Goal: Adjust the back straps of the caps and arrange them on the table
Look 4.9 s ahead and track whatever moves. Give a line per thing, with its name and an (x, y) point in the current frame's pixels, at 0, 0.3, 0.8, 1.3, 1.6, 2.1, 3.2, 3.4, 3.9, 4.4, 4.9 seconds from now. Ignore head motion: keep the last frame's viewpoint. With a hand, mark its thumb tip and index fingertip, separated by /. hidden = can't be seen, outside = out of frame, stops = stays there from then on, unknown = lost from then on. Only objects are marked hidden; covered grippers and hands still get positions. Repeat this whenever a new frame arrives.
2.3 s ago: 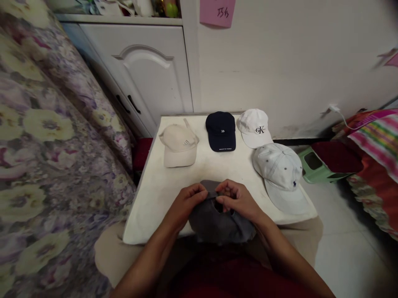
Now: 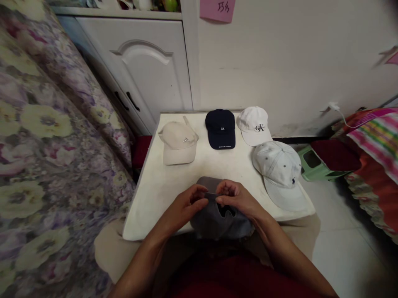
left hand: (210, 202)/(210, 197) (206, 210)/(206, 206) (213, 203)/(212, 202) (214, 200)/(213, 200) (213, 200)/(211, 197) (213, 200)/(211, 198) (213, 200)/(208, 199) (214, 199)/(209, 199) (214, 199)/(209, 200) (216, 201)/(211, 201) (214, 199)/(213, 201)
right hand: (215, 201)/(218, 196) (216, 200)/(216, 195) (214, 198)/(215, 195) (214, 194)/(213, 195) (215, 191)/(218, 194) (213, 195)/(218, 196) (217, 193)/(217, 191) (217, 193)/(218, 191) (220, 194)/(219, 193) (220, 197)/(219, 197) (218, 198)/(218, 197)

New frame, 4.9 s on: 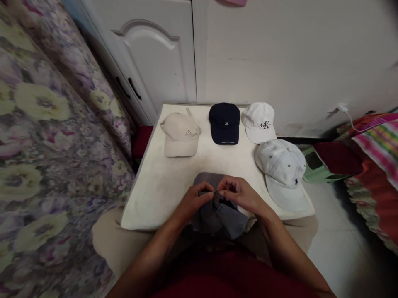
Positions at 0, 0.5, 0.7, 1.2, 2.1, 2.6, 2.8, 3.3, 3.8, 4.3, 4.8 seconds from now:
left hand: (215, 194)/(214, 196) (216, 195)/(215, 198) (217, 196)/(216, 197) (215, 193)/(213, 194) (210, 189)/(209, 191) (206, 198)/(209, 200) (207, 196)/(209, 200) (207, 195)/(205, 192) (210, 195)/(210, 192) (212, 195)/(213, 195) (213, 196)/(214, 194)
right hand: (219, 194)/(219, 193) (221, 196)/(221, 194) (221, 196)/(223, 192) (219, 193)/(219, 186) (215, 198)/(213, 190) (214, 199)/(212, 192) (213, 199)/(210, 192) (212, 198)/(209, 192) (216, 193)/(214, 189) (216, 191)/(219, 192) (215, 189)/(219, 191)

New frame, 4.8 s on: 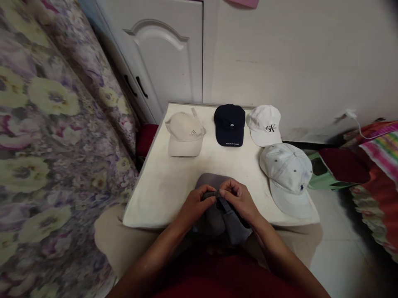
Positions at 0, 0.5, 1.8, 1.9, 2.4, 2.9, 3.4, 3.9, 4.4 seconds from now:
left hand: (217, 198)/(218, 196) (218, 199)/(217, 196) (218, 198)/(218, 196) (218, 198)/(218, 195) (216, 197)/(215, 196) (216, 194)/(218, 196) (214, 193)/(216, 195) (212, 195)/(211, 198) (212, 197)/(209, 199)
right hand: (219, 191)/(223, 193) (219, 191)/(223, 193) (220, 191)/(224, 195) (220, 191)/(224, 194) (221, 190)/(224, 193) (221, 192)/(222, 193) (218, 200)/(216, 193) (219, 200)/(216, 194) (221, 201)/(217, 195)

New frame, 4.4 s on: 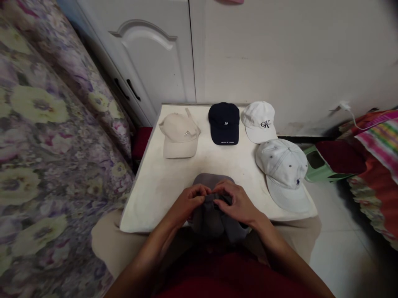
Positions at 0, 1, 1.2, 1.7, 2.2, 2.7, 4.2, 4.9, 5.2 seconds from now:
gray cap with Always lettering: (218, 215) (218, 215) (218, 215) (219, 214) (220, 212) (222, 214) (226, 226) (235, 243) (249, 263)
left hand: (207, 198)/(204, 200) (206, 201)/(202, 203) (211, 196)/(209, 198) (214, 203)/(211, 205) (209, 202)/(208, 206) (219, 203)/(213, 213) (222, 198)/(218, 203) (211, 202)/(217, 200) (206, 211)/(219, 205)
right hand: (217, 201)/(212, 195) (218, 203)/(215, 197) (217, 203)/(213, 196) (223, 200)/(223, 203) (227, 195)/(226, 200) (226, 200)/(230, 205) (251, 203)/(243, 200) (283, 221)/(259, 210) (294, 222)/(261, 206)

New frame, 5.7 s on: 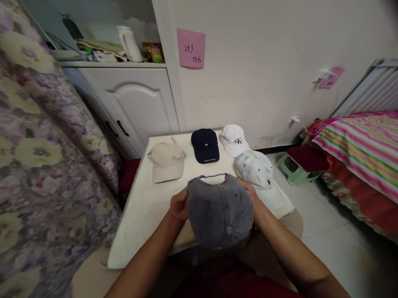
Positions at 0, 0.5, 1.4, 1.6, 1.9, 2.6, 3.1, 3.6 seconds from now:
gray cap with Always lettering: (220, 212) (215, 202) (213, 204) (214, 204) stops
right hand: (237, 181)/(227, 181) (232, 178)/(222, 180) (225, 175)/(218, 178) (226, 171)/(217, 176) (224, 172)/(217, 175) (226, 185)/(224, 182) (233, 193)/(231, 193) (236, 201)/(235, 199)

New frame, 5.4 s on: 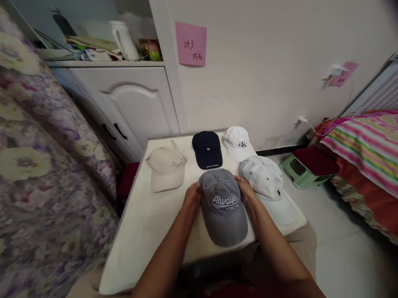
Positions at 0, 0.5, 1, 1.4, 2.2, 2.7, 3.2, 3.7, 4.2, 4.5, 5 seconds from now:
gray cap with Always lettering: (223, 205) (221, 199) (224, 202) (225, 204) (216, 219) stops
beige cap: (167, 169) (167, 169) (167, 169) (167, 169) (167, 169) (165, 170) (164, 216) (167, 245) (159, 275) (154, 279) (146, 269)
left hand: (204, 178)/(206, 177) (202, 186)/(202, 182) (206, 195)/(204, 189) (210, 212)/(205, 201) (176, 206)/(172, 201) (167, 186)/(166, 181) (160, 249)/(158, 238) (141, 263)/(145, 256) (129, 265)/(134, 256) (118, 281)/(123, 261) (64, 273)/(81, 259)

